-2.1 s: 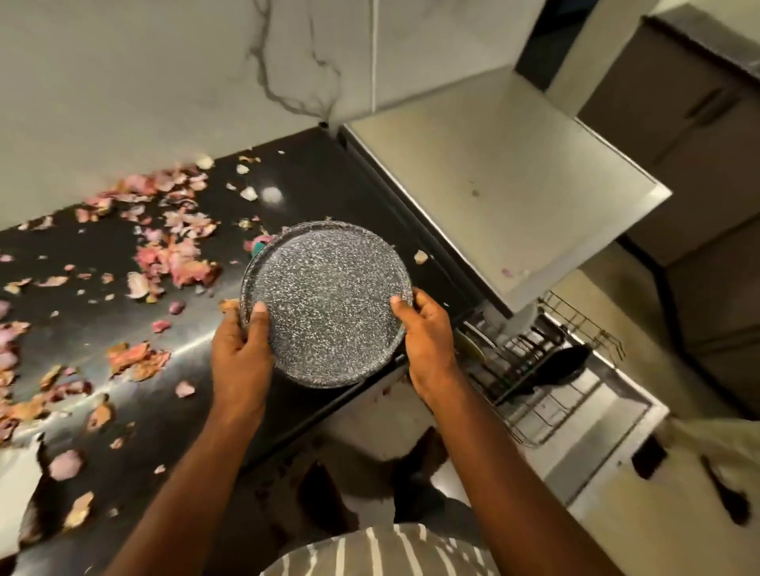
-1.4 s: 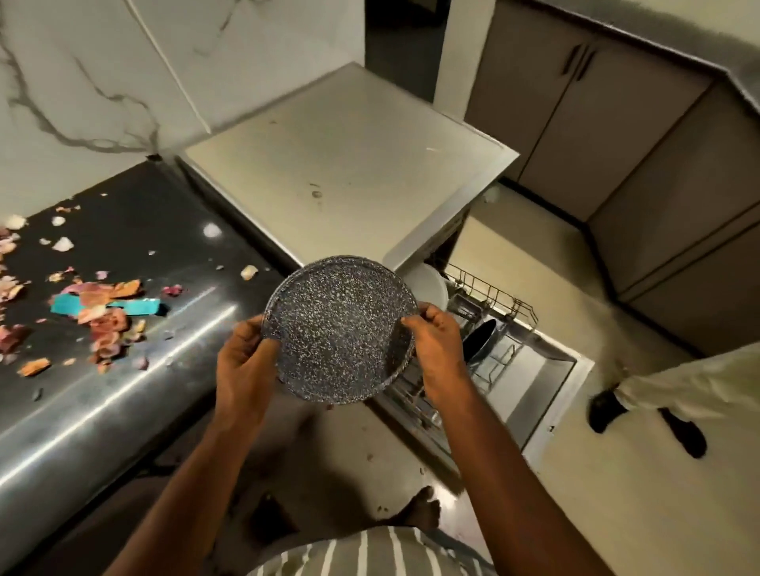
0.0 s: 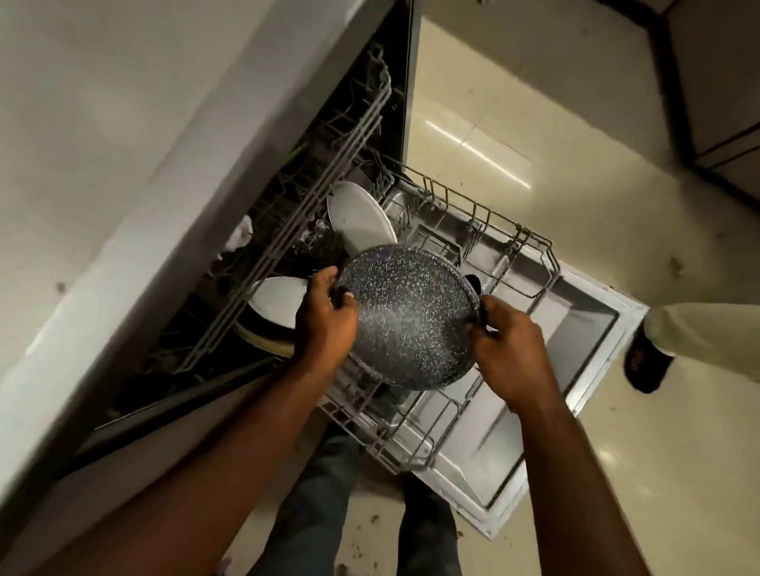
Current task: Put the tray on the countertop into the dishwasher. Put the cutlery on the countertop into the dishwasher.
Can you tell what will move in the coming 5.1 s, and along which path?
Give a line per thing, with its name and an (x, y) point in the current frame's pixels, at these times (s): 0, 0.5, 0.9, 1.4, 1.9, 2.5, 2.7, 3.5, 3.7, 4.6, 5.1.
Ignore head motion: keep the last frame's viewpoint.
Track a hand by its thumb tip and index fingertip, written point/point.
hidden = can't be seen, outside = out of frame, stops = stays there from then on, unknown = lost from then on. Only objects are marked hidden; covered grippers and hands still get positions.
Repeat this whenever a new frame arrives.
round speckled grey tray: (407, 317) (424, 185) (380, 180) (381, 184) (391, 194) stops
left hand: (348, 293)/(337, 269) (355, 290)/(349, 265) (336, 289)/(330, 263) (343, 298)/(338, 274) (351, 306)/(344, 282) (388, 410)/(373, 355) (394, 497)/(378, 426) unknown
right hand: (474, 329)/(459, 309) (462, 212)/(458, 188) (414, 196)/(401, 181) (407, 210)/(401, 196) (418, 265)/(419, 272) (420, 414)/(411, 392) (425, 469)/(408, 416) unknown

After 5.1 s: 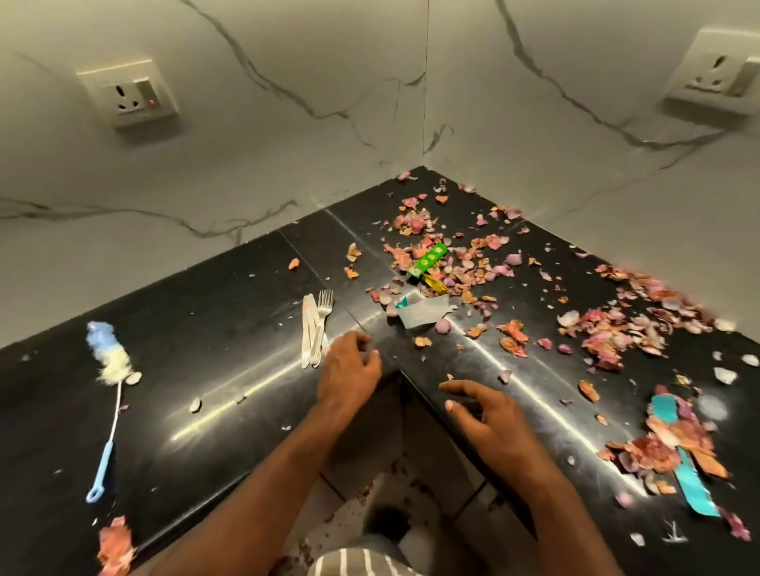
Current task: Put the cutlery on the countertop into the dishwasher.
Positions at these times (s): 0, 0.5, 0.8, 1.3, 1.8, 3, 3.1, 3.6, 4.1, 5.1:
bunch of steel cutlery: (317, 328) (322, 323) (331, 324) (329, 321) (322, 323) (483, 325) (505, 336) (673, 488) outside outside
left hand: (376, 350)/(369, 339) (333, 326)/(310, 327) (330, 327)/(319, 329) (320, 320)/(313, 312) (328, 320)/(312, 329) (486, 334)/(498, 327) (507, 342)/(519, 338) (716, 508)/(701, 526) outside outside
right hand: (448, 403)/(441, 388) (429, 356)/(421, 343) (434, 356)/(424, 343) (452, 359)/(444, 344) (445, 365)/(437, 352) (486, 353)/(483, 340) (507, 363)/(496, 366) (663, 514)/(611, 504) outside outside

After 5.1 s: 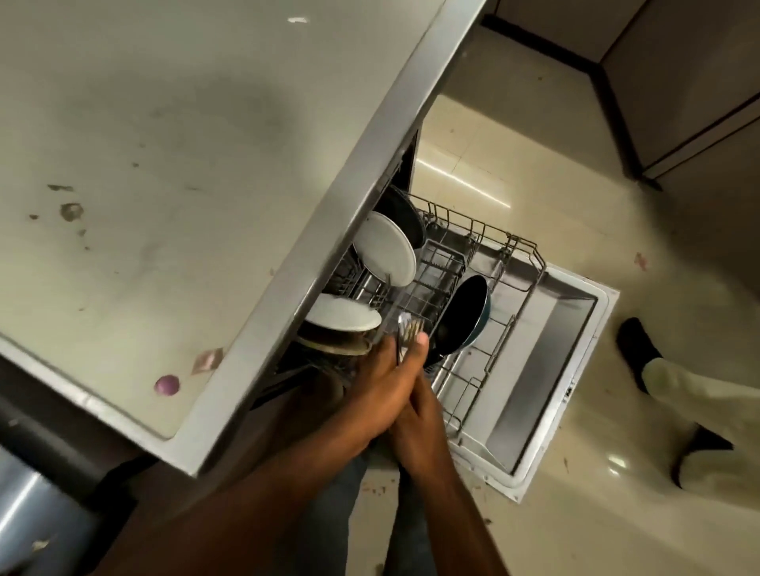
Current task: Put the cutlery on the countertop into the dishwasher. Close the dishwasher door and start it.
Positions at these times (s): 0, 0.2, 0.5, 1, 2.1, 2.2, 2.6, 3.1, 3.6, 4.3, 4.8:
bunch of steel cutlery: (408, 338) (432, 331) (428, 315) (414, 305) (405, 307) stops
left hand: (428, 328)/(414, 322) (416, 335)/(416, 342) (409, 331)/(411, 334) (396, 325)/(398, 327) (391, 327)/(394, 335) (394, 327)/(397, 334) (427, 336)/(429, 342) (445, 355)/(442, 349) (470, 383)/(471, 377) (387, 376)/(366, 373) (365, 402)/(356, 374)
right hand: (391, 375)/(389, 354) (416, 346)/(404, 347) (413, 322)/(405, 332) (406, 315)/(408, 318) (393, 332)/(398, 315) (404, 336)/(406, 318) (511, 348)/(524, 348) (501, 341)/(501, 340) (487, 335)/(495, 331) (488, 355)/(494, 343) (481, 366)/(493, 337)

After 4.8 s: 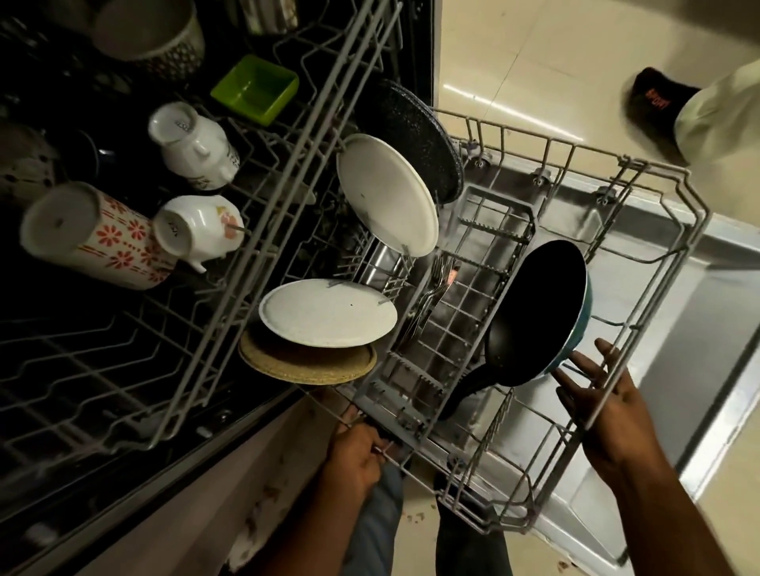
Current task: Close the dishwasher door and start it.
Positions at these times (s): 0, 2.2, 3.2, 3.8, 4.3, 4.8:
wire dishwasher plate rack: (481, 309) (337, 233) (337, 233) (337, 233) (337, 233) hidden
steel dishwasher door: (617, 362) (617, 362) (542, 338) (611, 379) (615, 391) (365, 122)
left hand: (377, 447)/(366, 399) (396, 434)/(404, 425) (560, 478)/(564, 457) outside outside unknown
right hand: (570, 401)/(590, 348) (397, 313)/(415, 276) (653, 466)/(654, 484) outside outside unknown

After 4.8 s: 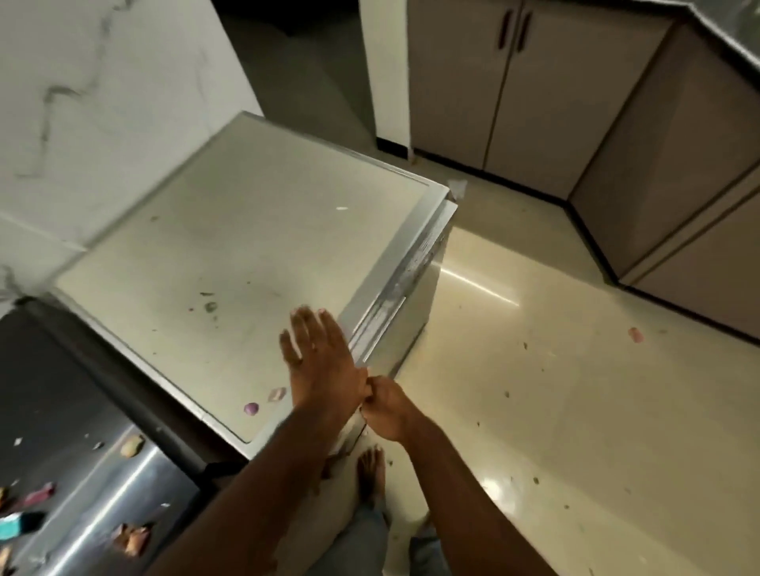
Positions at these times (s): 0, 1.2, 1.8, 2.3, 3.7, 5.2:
steel dishwasher door: (398, 315) (379, 343) stops
left hand: (366, 361)/(321, 312) (324, 371)/(301, 334) (296, 435)/(266, 413) (293, 436)/(263, 408) (275, 365)/(247, 361) unknown
right hand: (368, 383)/(366, 375) (370, 329)/(352, 307) (378, 332)/(354, 310) (386, 336)/(355, 312) (266, 322)/(263, 297) unknown

